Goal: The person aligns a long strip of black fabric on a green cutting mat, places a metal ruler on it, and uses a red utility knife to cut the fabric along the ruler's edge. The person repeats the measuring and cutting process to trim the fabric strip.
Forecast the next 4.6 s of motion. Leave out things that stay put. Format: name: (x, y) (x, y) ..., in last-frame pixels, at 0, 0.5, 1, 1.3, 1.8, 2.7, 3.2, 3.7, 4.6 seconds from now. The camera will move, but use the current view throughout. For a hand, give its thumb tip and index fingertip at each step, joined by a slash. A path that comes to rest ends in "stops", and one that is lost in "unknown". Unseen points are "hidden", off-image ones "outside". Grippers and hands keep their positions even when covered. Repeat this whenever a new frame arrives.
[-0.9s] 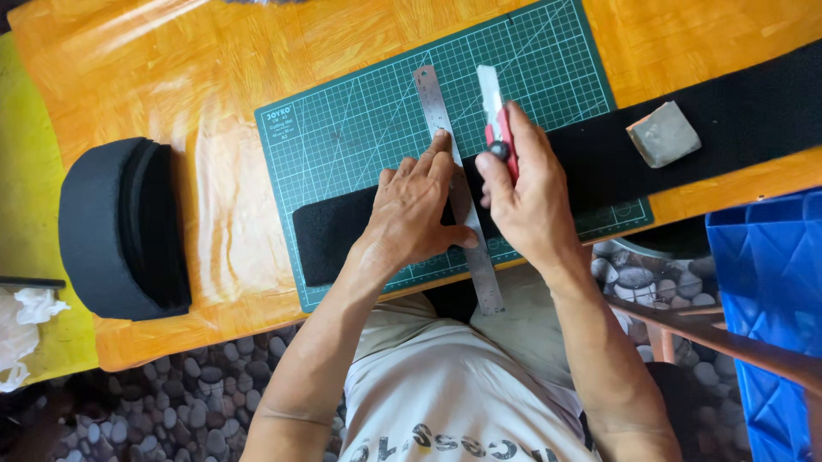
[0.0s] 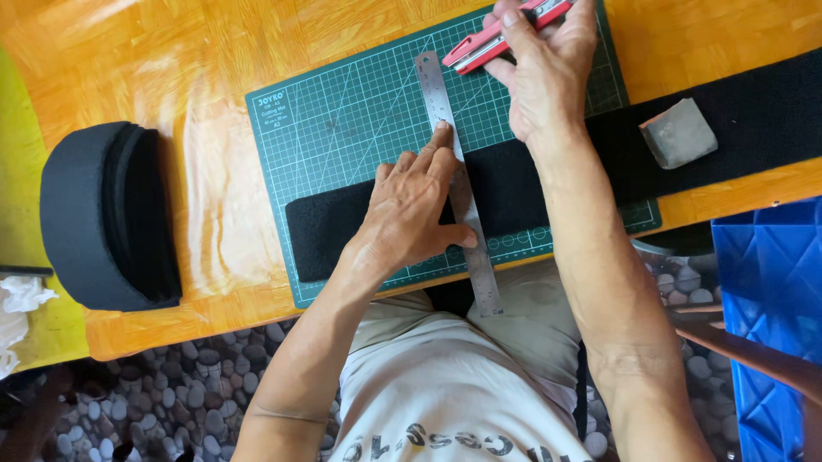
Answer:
red utility knife: (514, 31) (510, 36) (508, 40) (513, 39) (520, 36) (488, 210) (477, 211) (476, 222) (486, 250)
right hand: (501, 13)/outside (498, 18)/outside (500, 22)/outside (501, 22)/outside (519, 18)/outside (482, 224)/(487, 168) (477, 229)/(479, 172) (491, 244)/(480, 186) (506, 287)/(488, 223)

